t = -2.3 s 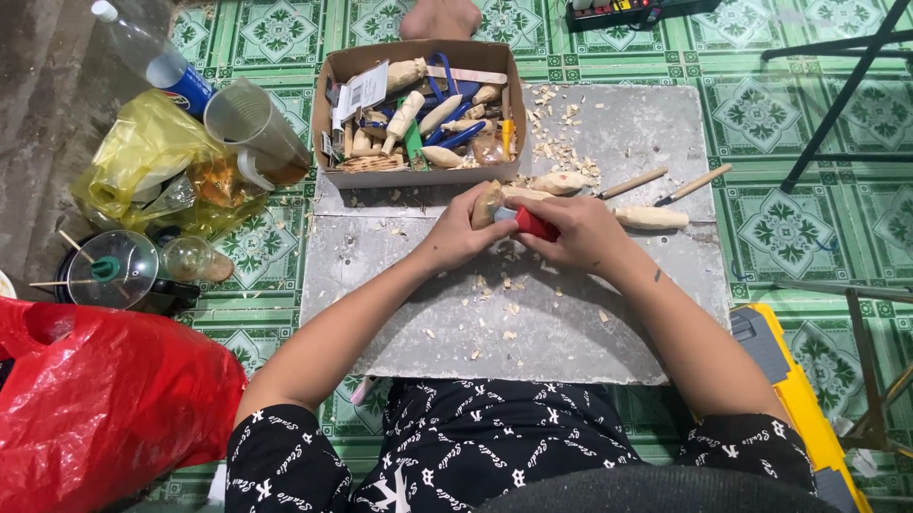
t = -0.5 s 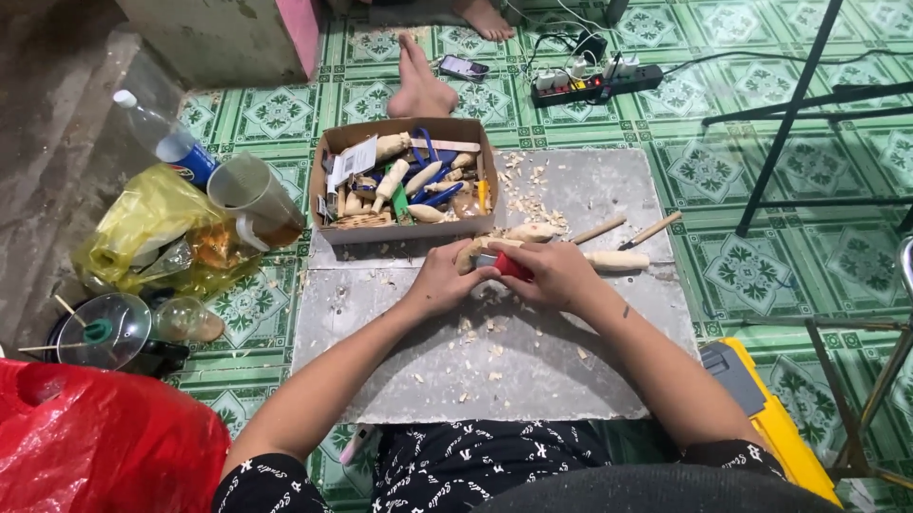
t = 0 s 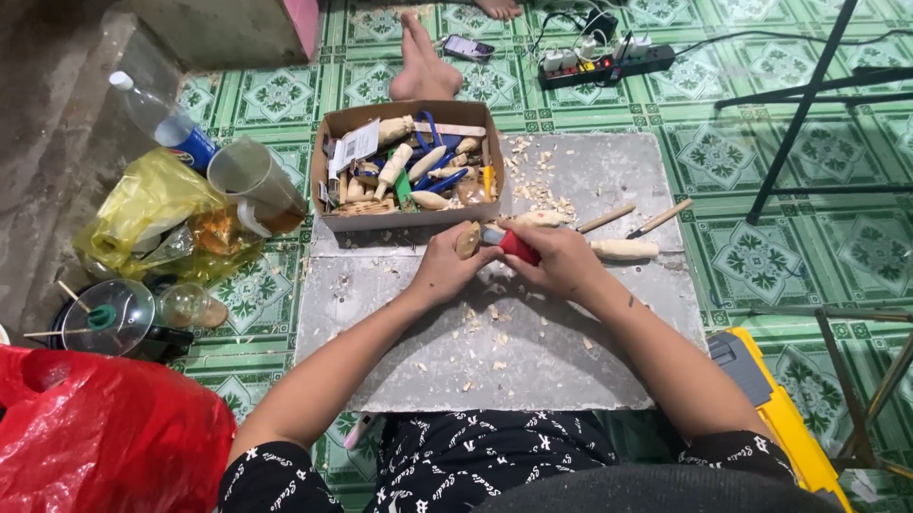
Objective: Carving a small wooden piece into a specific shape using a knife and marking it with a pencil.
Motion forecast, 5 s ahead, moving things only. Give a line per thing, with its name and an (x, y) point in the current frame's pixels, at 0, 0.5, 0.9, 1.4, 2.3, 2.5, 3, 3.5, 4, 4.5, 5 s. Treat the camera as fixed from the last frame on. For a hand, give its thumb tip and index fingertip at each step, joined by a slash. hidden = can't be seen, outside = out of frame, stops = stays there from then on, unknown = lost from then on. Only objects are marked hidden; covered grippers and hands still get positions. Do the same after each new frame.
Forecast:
red utility knife: (515, 245) (513, 254) (515, 256) (516, 249) (517, 244) (519, 242) (516, 258) (517, 243) (533, 230) (543, 225) (555, 242)
small tapered wooden piece: (468, 239) (472, 243) (472, 248) (474, 246) (471, 243) (473, 243) (474, 248) (470, 244) (467, 237) (499, 278) hidden
left hand: (508, 250)/(476, 258) (506, 257)/(484, 254) (508, 258)/(486, 261) (506, 254)/(488, 261) (507, 243)/(482, 261) (512, 251)/(487, 262) (512, 267)/(493, 257) (509, 245)/(476, 261) (483, 230)/(473, 253) (498, 290)/(500, 267) (528, 272)/(523, 251)
right hand: (506, 260)/(498, 223) (506, 269)/(496, 236) (509, 268)/(498, 236) (508, 264)/(501, 229) (509, 258)/(504, 222) (511, 257)/(508, 222) (510, 272)/(498, 238) (507, 256)/(504, 222) (531, 246)/(527, 206) (546, 242)/(548, 210) (466, 318)/(450, 297)

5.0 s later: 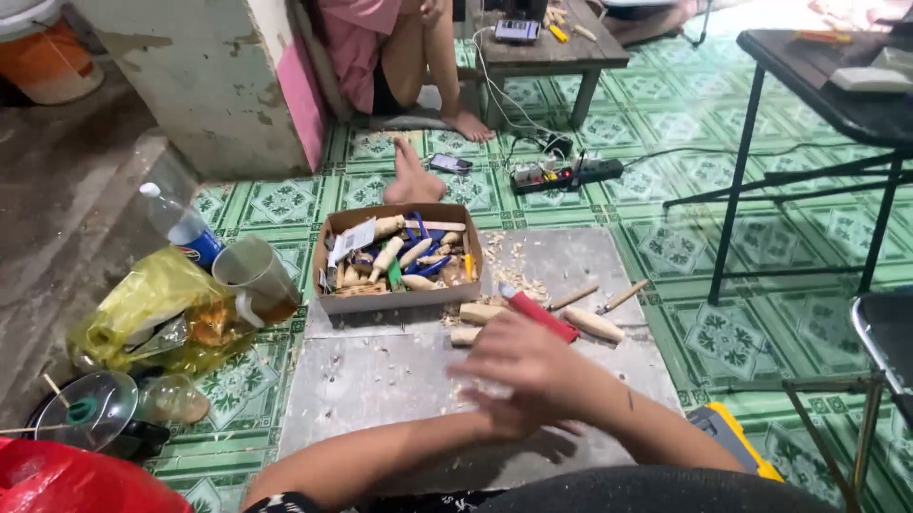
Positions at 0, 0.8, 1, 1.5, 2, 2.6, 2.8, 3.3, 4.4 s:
small tapered wooden piece: hidden hidden hidden (491, 336) (469, 320) (468, 319) (470, 317) (470, 320) (466, 324)
left hand: (522, 351)/(516, 331) (513, 353)/(516, 341) (490, 361)/(487, 341) (485, 346)/(485, 331) (477, 330)/(481, 307) (470, 324)/(487, 301) (472, 326)/(489, 301) (471, 327)/(487, 305) (472, 322)/(482, 310)
right hand: (466, 388)/(452, 368) (488, 396)/(500, 395) (501, 357)/(505, 350) (517, 352)/(516, 338) (524, 342)/(523, 330) (511, 331)/(509, 323) (511, 331)/(496, 302) (509, 335)/(497, 308) (513, 321)/(517, 315)

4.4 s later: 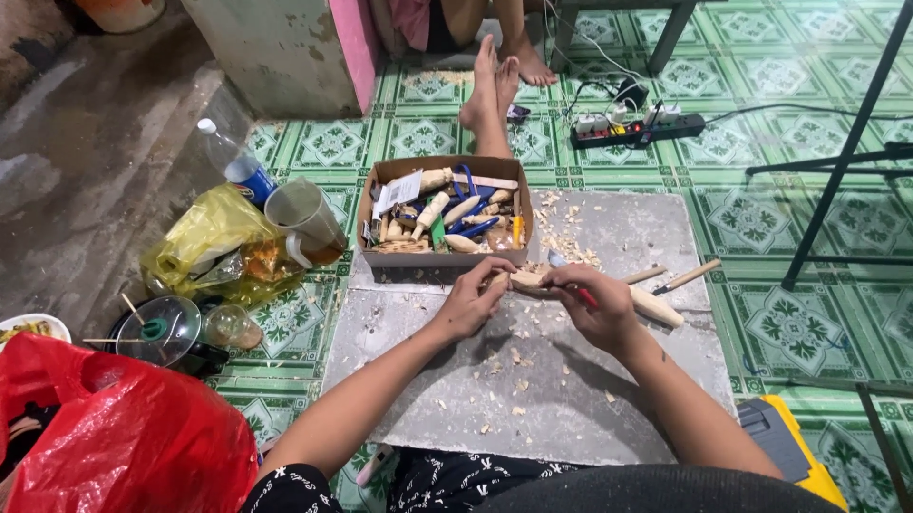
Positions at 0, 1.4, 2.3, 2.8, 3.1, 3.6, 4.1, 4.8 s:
red utility knife: (578, 285) (578, 285) (578, 285) (578, 285) (578, 285) (578, 285) (568, 267) (564, 263)
small tapered wooden piece: (495, 285) (490, 288) (487, 288) (499, 300) (505, 307) (497, 311) stops
thin dark pencil: (539, 282) (533, 288) (538, 275) (544, 279) (545, 279) (514, 280) (485, 293) (488, 286)
left hand: (502, 283)/(513, 272) (504, 279)/(512, 283) (507, 283)/(514, 285) (517, 310)/(511, 304) (518, 311)/(518, 297) (504, 274)/(515, 288) (487, 262)/(504, 255) (492, 264)/(502, 250)
right hand: (546, 285)/(550, 279) (540, 288)/(537, 288) (552, 275)/(553, 271) (549, 278)/(552, 276) (546, 280)/(547, 277) (546, 285)/(545, 278) (569, 286)/(563, 255) (560, 279)/(557, 244)

